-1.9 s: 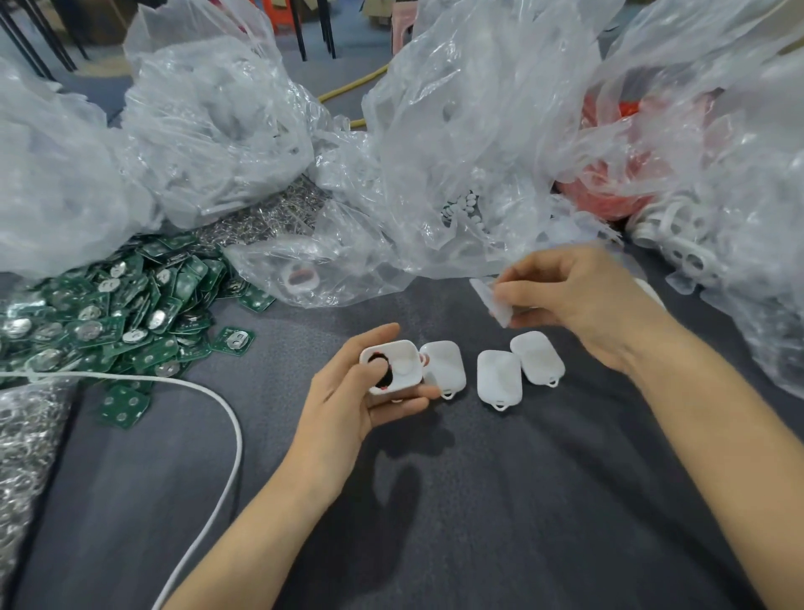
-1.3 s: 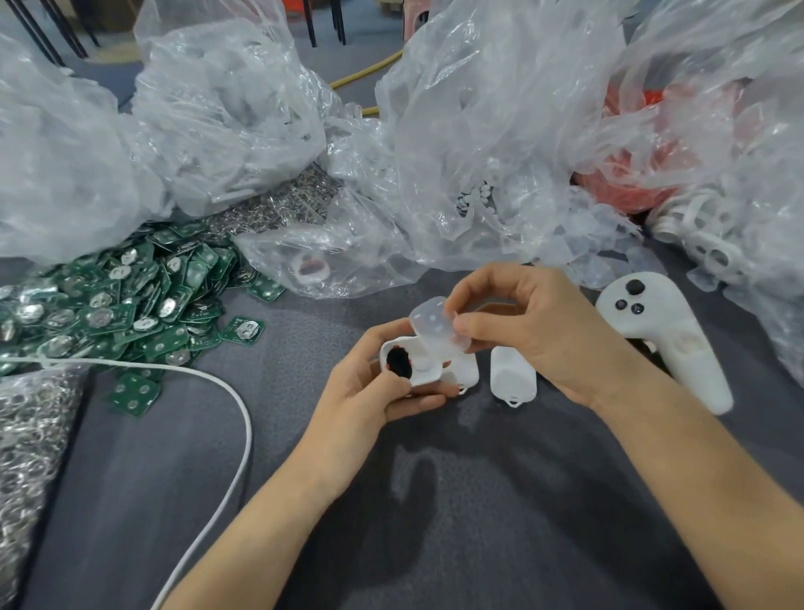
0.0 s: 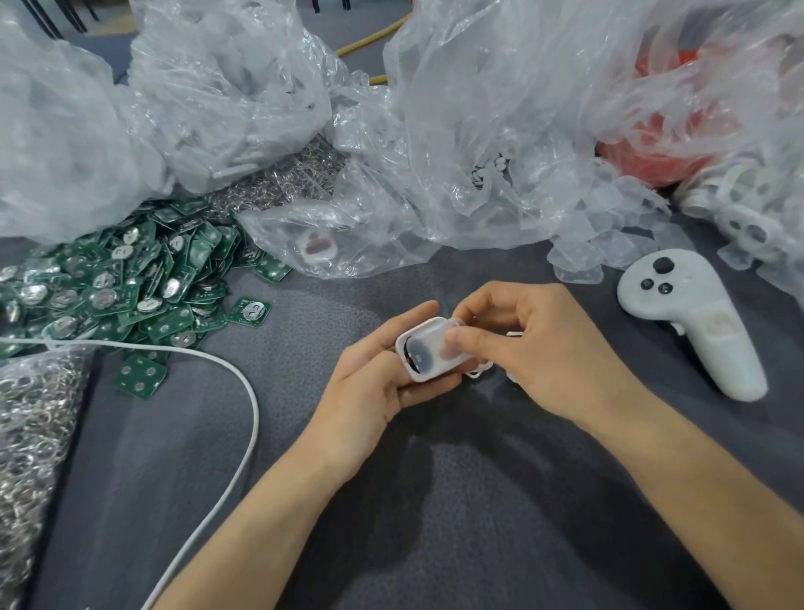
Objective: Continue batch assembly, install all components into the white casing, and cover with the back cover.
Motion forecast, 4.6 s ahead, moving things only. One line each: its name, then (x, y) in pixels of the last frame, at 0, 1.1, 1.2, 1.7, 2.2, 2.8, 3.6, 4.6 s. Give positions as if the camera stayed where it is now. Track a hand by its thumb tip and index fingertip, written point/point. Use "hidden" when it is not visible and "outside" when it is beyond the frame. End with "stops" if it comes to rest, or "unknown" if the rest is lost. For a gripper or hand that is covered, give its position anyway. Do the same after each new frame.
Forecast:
white remote front casing: (430, 350) (430, 354) (430, 354) (440, 362) (397, 305) (403, 313) (410, 323) (417, 340)
translucent silicone button pad: (433, 346) (429, 353) (429, 353) (439, 361) (396, 302) (402, 310) (410, 319) hidden
green circuit board with coin cell: (250, 311) (250, 311) (250, 311) (250, 311) (250, 311) (234, 311) (418, 263) (429, 320)
left hand: (417, 371)/(443, 313) (421, 364)/(449, 308) (419, 366)/(446, 309) (441, 374)/(460, 319) (406, 313)/(424, 277) (366, 299)/(377, 314) (389, 307)/(439, 322) (398, 316)/(444, 335)
right hand: (440, 332)/(450, 334) (433, 341)/(437, 294) (444, 333)/(443, 286) (457, 352)/(456, 314) (418, 315)/(430, 312) (222, 301)/(249, 272) (401, 262)/(403, 250) (429, 295)/(437, 300)

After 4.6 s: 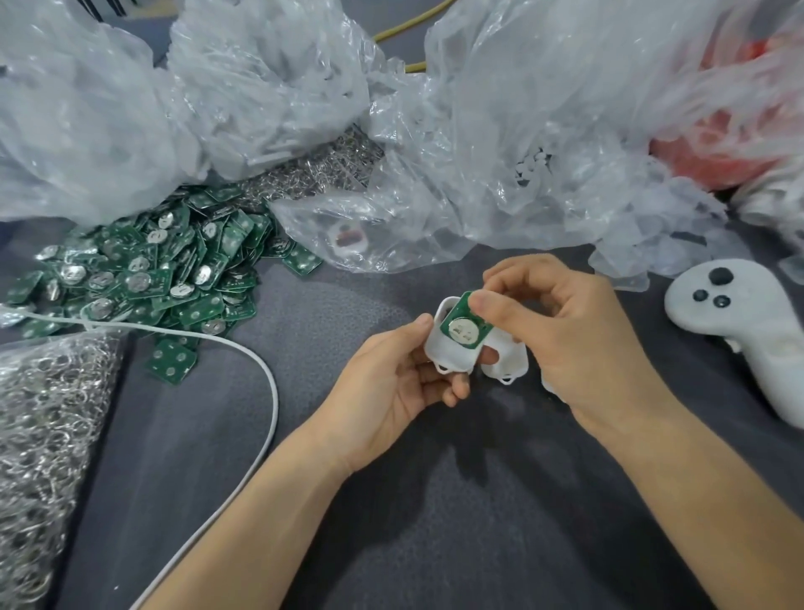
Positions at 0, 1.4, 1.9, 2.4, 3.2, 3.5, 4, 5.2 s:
green circuit board with coin cell: (466, 323) (455, 339) (455, 340) (456, 339) (459, 338) (461, 334) (463, 331) (460, 325)
left hand: (432, 317)/(479, 338) (454, 338)/(483, 344) (463, 344)/(485, 356) (455, 344)/(451, 322) (459, 343)/(456, 322) (456, 357)/(469, 311) (453, 363)/(467, 303) (452, 366)/(455, 295)
right hand: (468, 297)/(476, 302) (453, 312)/(461, 312) (450, 313)/(458, 303) (474, 324)/(453, 312) (467, 320)/(459, 299) (466, 335)/(456, 296) (467, 331)/(463, 302) (462, 340)/(465, 321)

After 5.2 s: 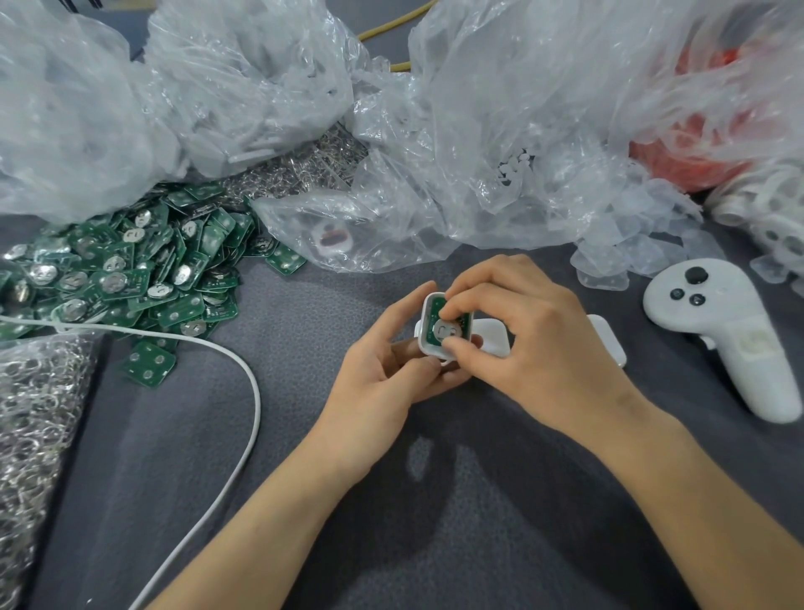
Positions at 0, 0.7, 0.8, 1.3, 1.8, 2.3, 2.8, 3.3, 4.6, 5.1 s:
white remote front casing: (443, 328) (441, 328) (441, 329) (443, 329) (436, 339) (445, 349) (449, 348) (449, 346) (362, 309) (277, 275)
green circuit board with coin cell: (445, 325) (442, 324) (443, 325) (444, 325) (438, 335) (446, 344) (450, 345) (450, 343) (362, 304) (275, 271)
left hand: (437, 366)/(440, 294) (438, 365)/(439, 294) (438, 367)/(439, 294) (439, 362)/(443, 292) (434, 342)/(442, 302) (442, 348)/(456, 311) (446, 350)/(459, 313) (448, 349)/(450, 344) (363, 311)/(370, 288) (276, 274)/(284, 252)
right hand: (446, 339)/(449, 320) (444, 339)/(441, 319) (444, 339)/(441, 319) (444, 343)/(442, 322) (475, 311)/(454, 265) (454, 336)/(450, 330) (459, 334)/(449, 326) (449, 327)/(448, 328) (498, 227)/(491, 231) (288, 58)/(270, 75)

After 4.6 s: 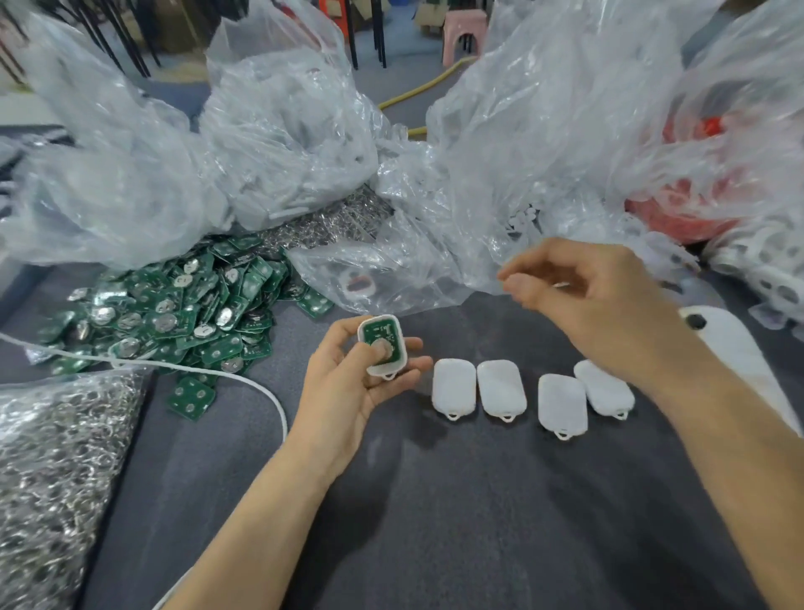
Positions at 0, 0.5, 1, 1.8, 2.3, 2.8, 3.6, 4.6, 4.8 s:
white remote front casing: (382, 347) (305, 315) (307, 315) (307, 314) (371, 333) (382, 337) (385, 341) (411, 382) (416, 379)
green circuit board with coin cell: (382, 342) (303, 311) (305, 312) (305, 310) (371, 328) (382, 332) (385, 336) hidden hidden
white back cover: hidden hidden hidden (353, 85) (406, 225) (467, 259) (476, 300) (416, 373) (421, 368)
left hand: (383, 348)/(389, 328) (304, 314)/(312, 294) (307, 315)/(312, 295) (307, 315)/(314, 292) (375, 340)/(392, 312) (384, 344)/(404, 316) (385, 348)/(404, 318) (408, 379)/(450, 351) (404, 376)/(445, 352)
right hand: (505, 276)/(499, 280) (320, 129)/(304, 144) (373, 156)/(377, 160) (352, 85)/(354, 72) (440, 260)/(432, 246) (506, 311)/(483, 280) (506, 307)/(489, 299) (412, 365)/(410, 342) (401, 393)/(414, 340)

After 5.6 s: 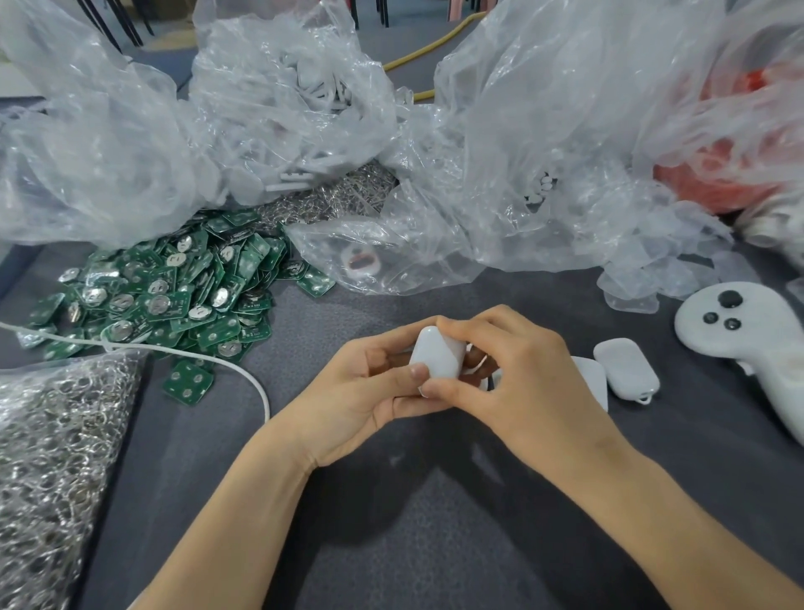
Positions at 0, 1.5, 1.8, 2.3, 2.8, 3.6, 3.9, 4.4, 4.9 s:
white remote front casing: (436, 362) (455, 367) (455, 358) (458, 347) (456, 341) (456, 350) (458, 353) (442, 373) (442, 370)
white back cover: (437, 356) (455, 360) (455, 353) (458, 342) hidden hidden hidden hidden hidden
left hand: (432, 367)/(461, 324) (443, 338)/(462, 348) (434, 331)/(441, 362) (442, 336)/(442, 381) (449, 340)/(460, 315) (453, 362)/(455, 347) (464, 360)/(454, 351) (441, 349)/(447, 372) (440, 354)/(441, 376)
right hand: (417, 384)/(428, 316) (456, 354)/(457, 363) (444, 354)/(454, 353) (469, 338)/(453, 345) (459, 348)/(458, 319) (464, 348)/(455, 340) (461, 350)/(455, 342) (442, 367)/(431, 353) (445, 364)/(434, 351)

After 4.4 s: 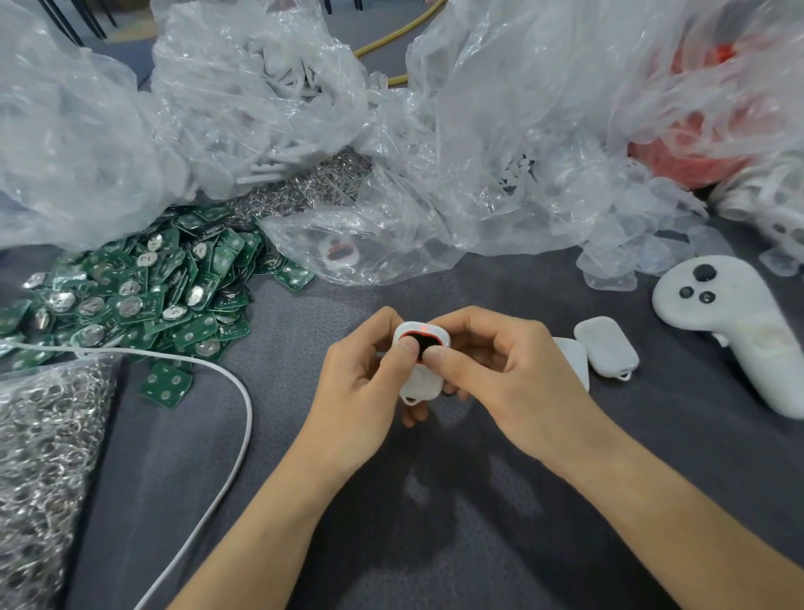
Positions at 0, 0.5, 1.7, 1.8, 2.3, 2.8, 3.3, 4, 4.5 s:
white remote front casing: (421, 361) (420, 359) (431, 379) (427, 380) (426, 337) (435, 335) (424, 328) (417, 341) (430, 338)
left hand: (419, 337)/(426, 360) (417, 342)/(421, 364) (409, 325)/(466, 386) (405, 328)/(467, 388) (444, 337)/(437, 292) (426, 330)/(430, 305) (431, 335)/(428, 316) (460, 361)/(401, 285) (448, 354)/(413, 271)
right hand: (421, 355)/(409, 341) (424, 352)/(412, 340) (425, 372)/(437, 417) (422, 374)/(440, 416) (414, 377)/(453, 350) (442, 330)/(431, 306) (437, 333)/(438, 317) (438, 346)/(441, 297) (438, 325)/(431, 306)

